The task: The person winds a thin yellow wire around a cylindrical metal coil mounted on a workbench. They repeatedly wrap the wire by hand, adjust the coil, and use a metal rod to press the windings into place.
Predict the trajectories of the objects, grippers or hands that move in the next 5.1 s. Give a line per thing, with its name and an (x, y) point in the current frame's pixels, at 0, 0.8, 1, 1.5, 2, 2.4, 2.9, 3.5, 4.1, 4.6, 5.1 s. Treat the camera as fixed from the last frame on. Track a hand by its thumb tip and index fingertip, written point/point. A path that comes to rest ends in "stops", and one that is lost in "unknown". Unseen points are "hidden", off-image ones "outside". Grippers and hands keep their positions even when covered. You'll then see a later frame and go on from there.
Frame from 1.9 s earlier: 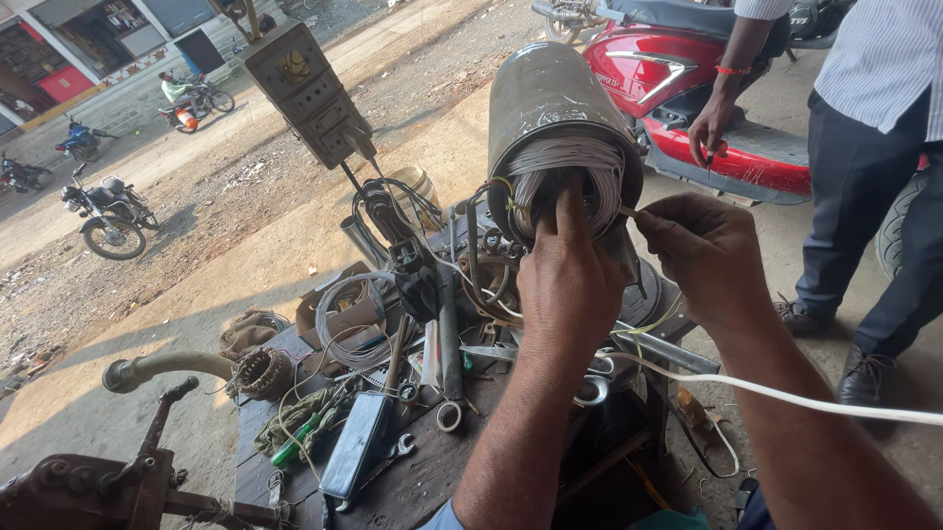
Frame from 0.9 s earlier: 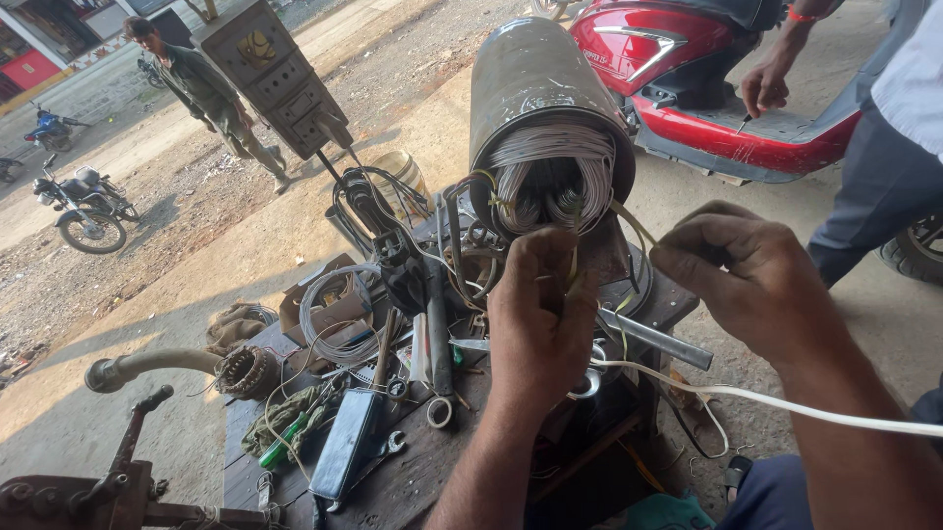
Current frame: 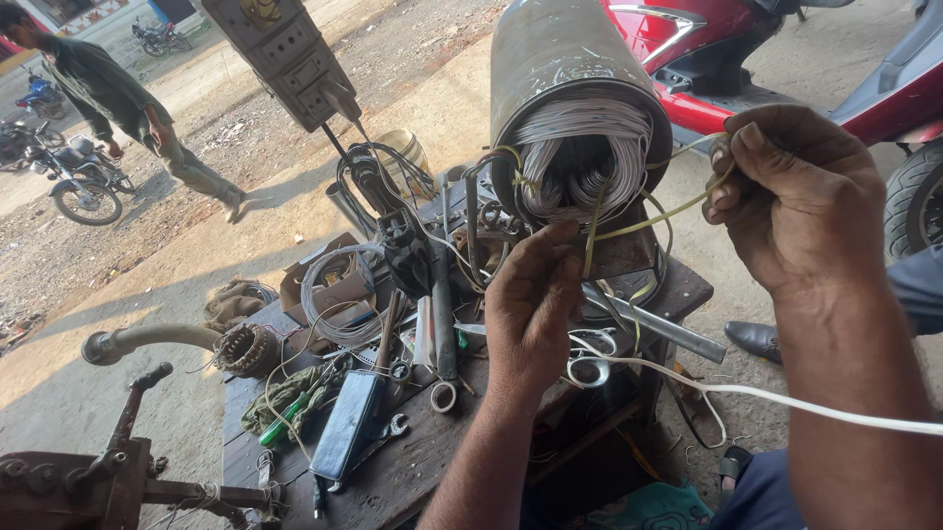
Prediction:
thin yellow binding wire: (656, 219) (659, 226) (663, 236) (658, 243) (659, 232) (645, 249) (632, 239) (617, 249) (645, 249) (650, 222) (650, 219)
left hand: (572, 266)/(571, 228) (577, 271)/(580, 231) (577, 272)/(580, 230) (585, 271)/(583, 229) (587, 271)/(584, 230) (587, 270)/(574, 236) (597, 320)/(590, 293) (569, 288)/(590, 275) (626, 261)/(636, 233) (659, 265)/(658, 241) (619, 243)/(630, 227)
right hand: (751, 130)/(745, 138) (745, 157)/(733, 153) (757, 151)/(742, 156) (739, 165)/(723, 161) (740, 167)/(723, 163) (705, 208)/(685, 199) (647, 223)/(653, 218) (779, 240)/(735, 279) (652, 172)/(695, 190) (646, 179)/(688, 214) (665, 241)/(694, 283)

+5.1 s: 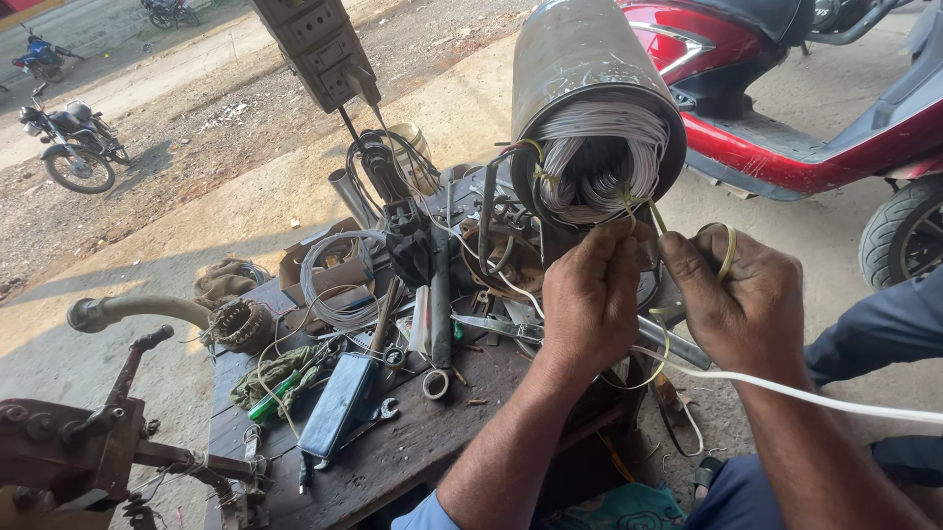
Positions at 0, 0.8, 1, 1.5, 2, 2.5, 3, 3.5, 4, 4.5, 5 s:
thin yellow binding wire: (657, 224) (654, 229) (654, 232) (642, 232) (637, 252) (684, 326) (622, 260) (684, 284) (637, 256) (641, 258) (639, 266)
left hand: (626, 243)/(637, 230) (668, 282)/(666, 249) (658, 286)/(657, 260) (649, 259)/(641, 257) (647, 287)/(643, 283) (612, 269)/(636, 281) (570, 260)/(640, 255) (631, 291)/(646, 272) (637, 288)/(650, 265) (642, 287)/(649, 285) (634, 299)/(645, 294)
right hand: (670, 246)/(692, 288) (647, 206)/(695, 248) (675, 234)/(679, 266) (657, 262)/(656, 284) (690, 245)/(702, 258) (736, 250)/(703, 299) (559, 251)/(601, 264) (618, 312)/(643, 311) (642, 409)/(641, 380) (792, 318)/(781, 262) (676, 291)/(665, 263)

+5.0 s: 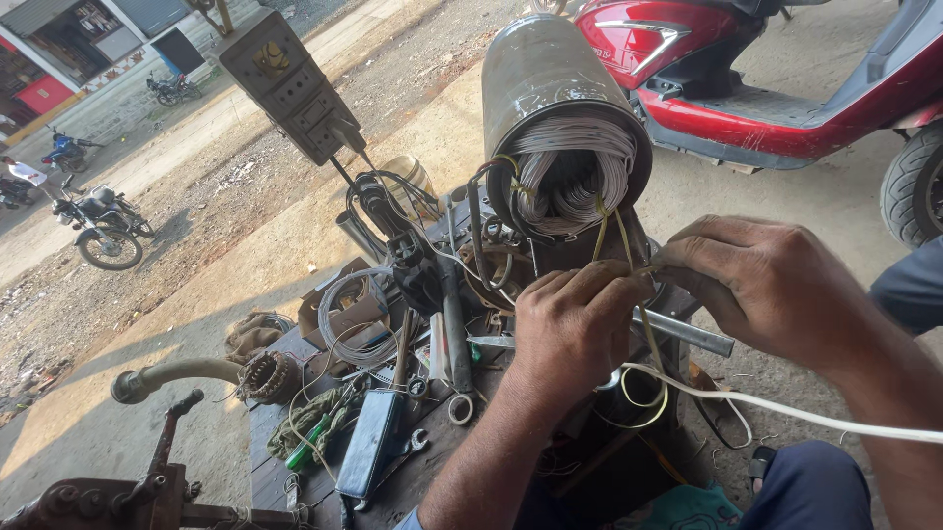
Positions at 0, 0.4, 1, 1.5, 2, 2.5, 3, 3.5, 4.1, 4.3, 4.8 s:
thin yellow binding wire: (631, 262) (630, 246) (628, 252) (636, 251) (673, 269) (643, 256) (612, 217) (602, 237) (597, 240) (596, 239) (594, 231)
left hand: (631, 296)/(640, 289) (635, 280)/(639, 291) (631, 310)/(638, 305) (659, 330)/(676, 305) (666, 348)/(683, 321) (674, 338)/(682, 329) (531, 300)/(534, 326) (624, 365)/(608, 363) (591, 350)/(614, 347) (576, 328)/(595, 328) (626, 310)/(638, 273)
right hand: (672, 281)/(656, 255) (631, 249)/(643, 233) (655, 262)/(647, 237) (659, 269)/(650, 245) (713, 268)/(699, 254) (773, 212)/(744, 202) (741, 78)/(731, 96) (686, 216)/(682, 168) (686, 203)/(711, 172) (700, 193)/(720, 164) (728, 244)/(746, 225)

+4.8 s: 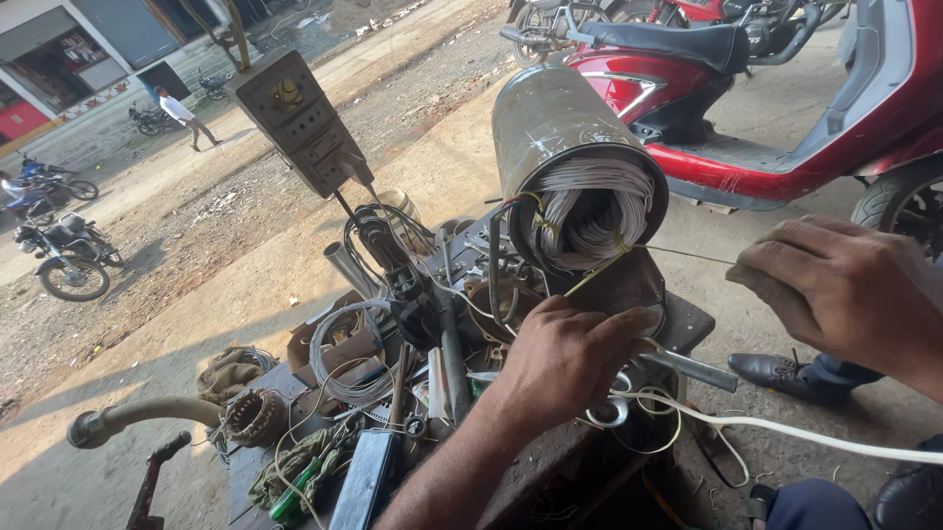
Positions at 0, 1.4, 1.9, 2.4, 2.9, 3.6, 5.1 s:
thin yellow binding wire: (604, 268) (688, 292) (672, 249) (729, 212) (692, 203) (603, 276) (529, 283)
large metal scissors: (567, 386) (567, 386) (567, 386) (567, 386) (567, 386) (567, 386) (617, 418)
left hand: (642, 346)/(653, 310) (670, 324)/(644, 247) (558, 302)/(576, 265) (623, 361)/(613, 356) (639, 342)/(629, 337) (518, 380)/(519, 375) (579, 326)/(516, 281)
right hand: (732, 282)/(748, 264) (669, 346)/(666, 321) (742, 224)/(738, 219) (918, 146)/(869, 182) (791, 21)/(788, 105) (822, 326)/(813, 347) (714, 450)/(698, 423)

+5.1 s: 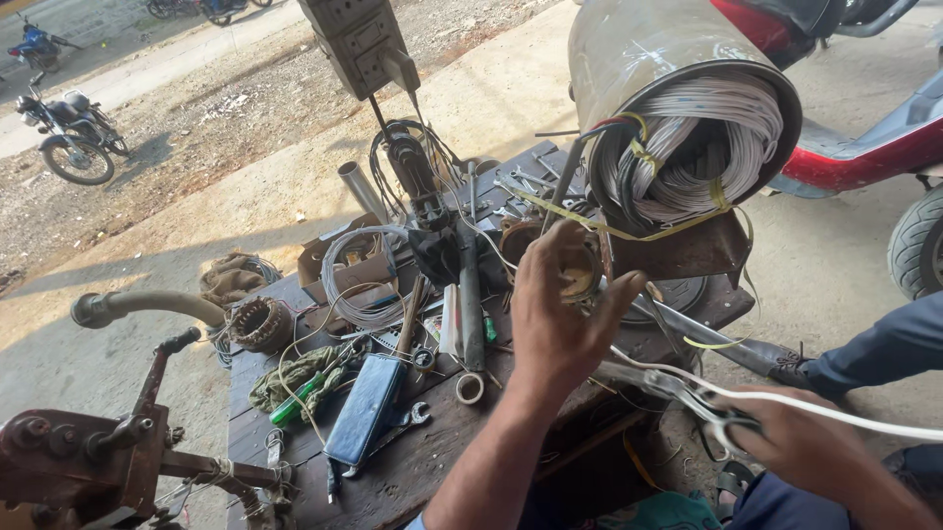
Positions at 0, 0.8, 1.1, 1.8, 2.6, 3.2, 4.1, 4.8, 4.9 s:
large metal scissors: (670, 387) (903, 339) (849, 263) outside outside outside (859, 276) (804, 346) (788, 337)
cylindrical metal motor stator with white windings: (678, 103) (643, 96) (644, 96) (634, 93) (636, 101) (642, 99) stops
left hand: (636, 283)/(575, 222) (588, 245)/(527, 187) (588, 228)/(543, 165) (588, 224)/(548, 169) (585, 216)/(556, 193) (585, 227)/(544, 188) (646, 245)/(613, 228) (637, 256)/(630, 282) (634, 255)/(625, 282)
right hand: (726, 429)/(713, 400) (826, 400)/(803, 370) (827, 300)/(806, 266) (630, 22)/outside (635, 14)/outside outside (811, 340)/(814, 319) (810, 385)/(777, 349) (805, 378)/(773, 348)

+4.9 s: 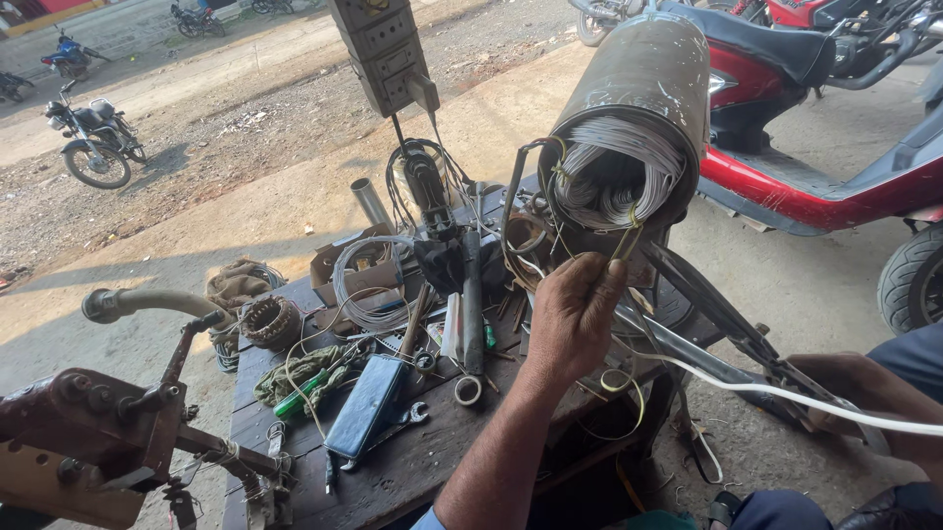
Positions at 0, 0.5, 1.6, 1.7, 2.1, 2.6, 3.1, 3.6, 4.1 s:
thin yellow binding wire: (626, 247) (623, 249) (512, 292) (507, 298) (498, 305) (549, 324) (683, 366) (611, 298) (656, 207)
large metal scissors: (763, 350) (737, 314) (712, 419) (701, 418) (608, 366) (576, 349) stops
left hand: (622, 264)/(614, 291) (620, 267)/(603, 304) (519, 312)/(531, 317) (512, 321)/(523, 319) (511, 331)/(523, 320) (535, 319)/(551, 317) (525, 326)/(537, 320) (571, 348)/(546, 310) (585, 317)/(541, 277)
right hand: (779, 389)/(753, 364) (755, 377)/(755, 362) (729, 480)/(736, 456) (714, 480)/(727, 461) (629, 404)/(651, 391) (603, 340)/(588, 336) (786, 335)/(776, 347) (663, 324)/(662, 320) (695, 263)/(695, 273)

